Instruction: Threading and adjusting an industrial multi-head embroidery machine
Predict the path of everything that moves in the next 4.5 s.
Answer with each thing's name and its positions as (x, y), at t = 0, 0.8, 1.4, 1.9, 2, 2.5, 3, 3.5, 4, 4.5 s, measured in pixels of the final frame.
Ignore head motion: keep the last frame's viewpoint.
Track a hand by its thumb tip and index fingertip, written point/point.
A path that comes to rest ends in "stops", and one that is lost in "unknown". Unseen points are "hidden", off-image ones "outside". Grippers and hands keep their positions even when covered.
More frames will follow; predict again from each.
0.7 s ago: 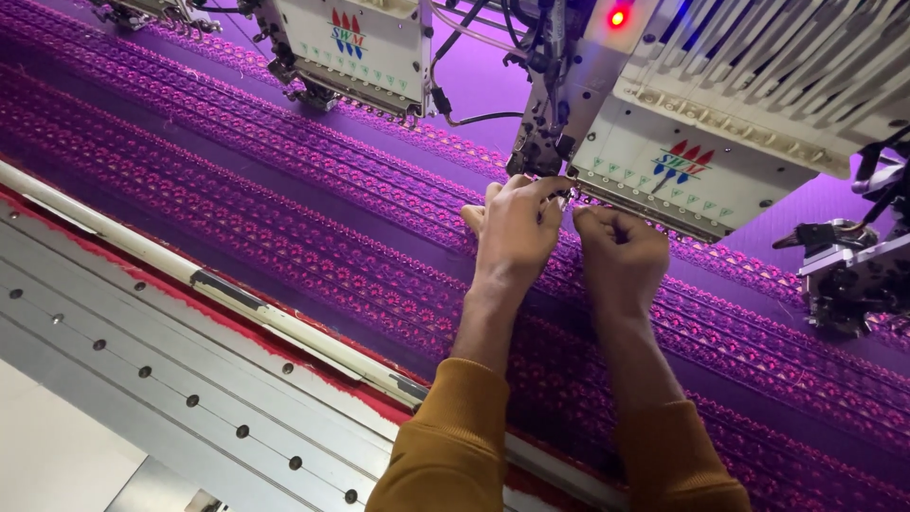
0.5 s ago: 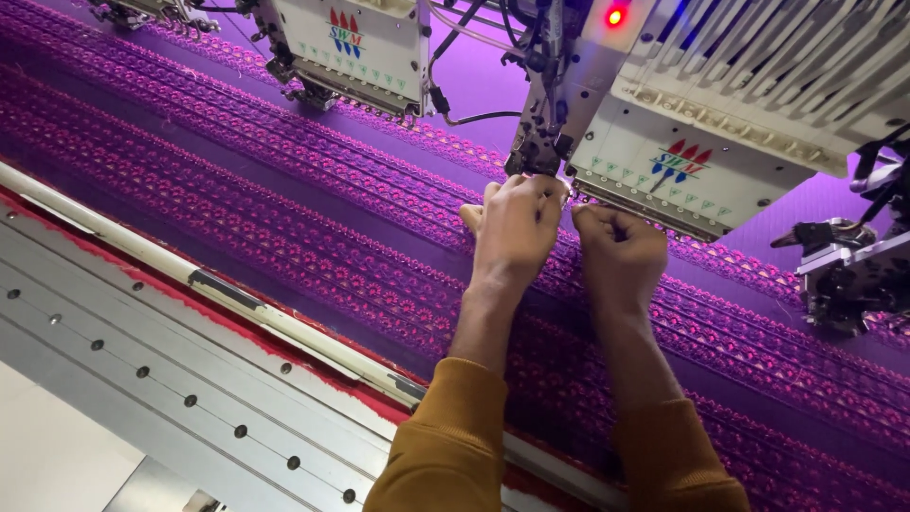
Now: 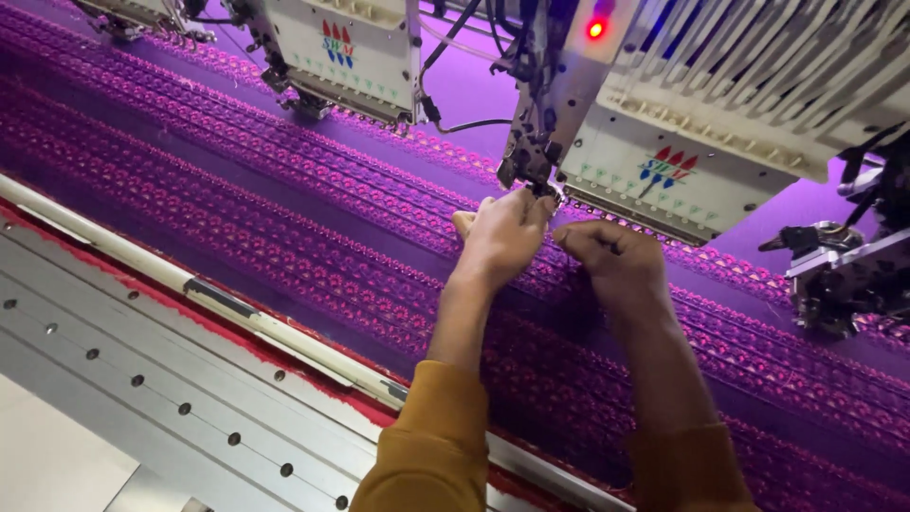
thin embroidery thread: (552, 228) (554, 228) (549, 231) (548, 232) (549, 231) (553, 228) (558, 227) (551, 226) (561, 210) (564, 209)
left hand: (549, 202)/(539, 223) (543, 209)/(534, 227) (537, 211)/(530, 230) (550, 209)/(534, 224) (552, 210)/(534, 222) (561, 212)/(543, 234) (543, 231)/(546, 231) (545, 191)/(529, 210) (544, 205)/(548, 200) (547, 209)/(560, 195)
right hand: (557, 232)/(553, 225) (558, 236)/(558, 225) (558, 241)/(555, 225) (558, 238)/(556, 227) (556, 235)/(557, 226) (553, 236)/(554, 228) (556, 235)/(558, 223) (551, 234)/(553, 224) (567, 223)/(572, 217) (568, 222)/(575, 213)

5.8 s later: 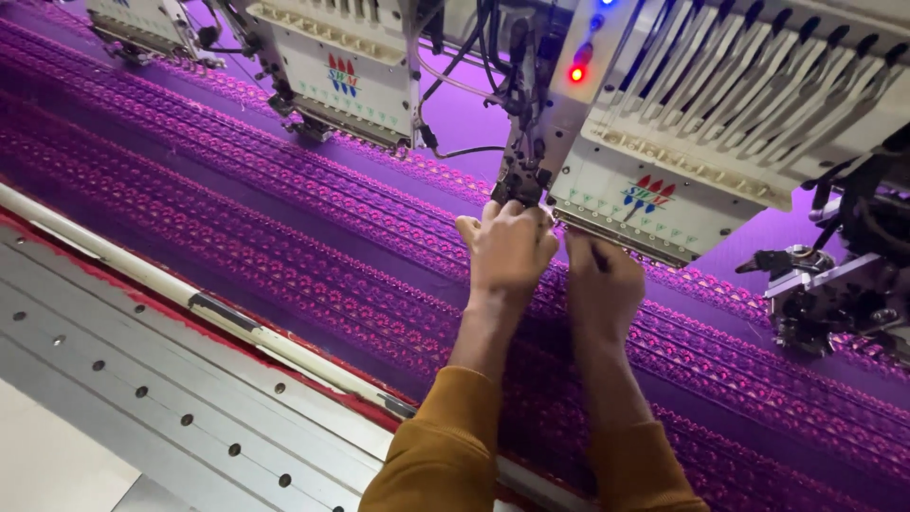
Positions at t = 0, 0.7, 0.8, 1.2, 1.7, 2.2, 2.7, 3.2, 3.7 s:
thin embroidery thread: (559, 225) (527, 228) (526, 230) (542, 241) (551, 241) (556, 254) (550, 253) (569, 272) (564, 269)
left hand: (549, 235)/(545, 230) (463, 206)/(455, 203) (465, 209)/(457, 212) (529, 252)/(541, 238) (536, 267)/(552, 255) (527, 295)/(538, 288) (557, 259)/(545, 286) (561, 303)/(571, 308) (548, 299)/(553, 298)
right hand: (568, 240)/(565, 240) (563, 271)/(551, 242) (564, 273)/(552, 244) (564, 261)/(549, 231) (572, 262)/(563, 236) (561, 244)/(567, 259) (543, 283)/(537, 294) (594, 234)/(595, 254) (585, 218)/(579, 216)

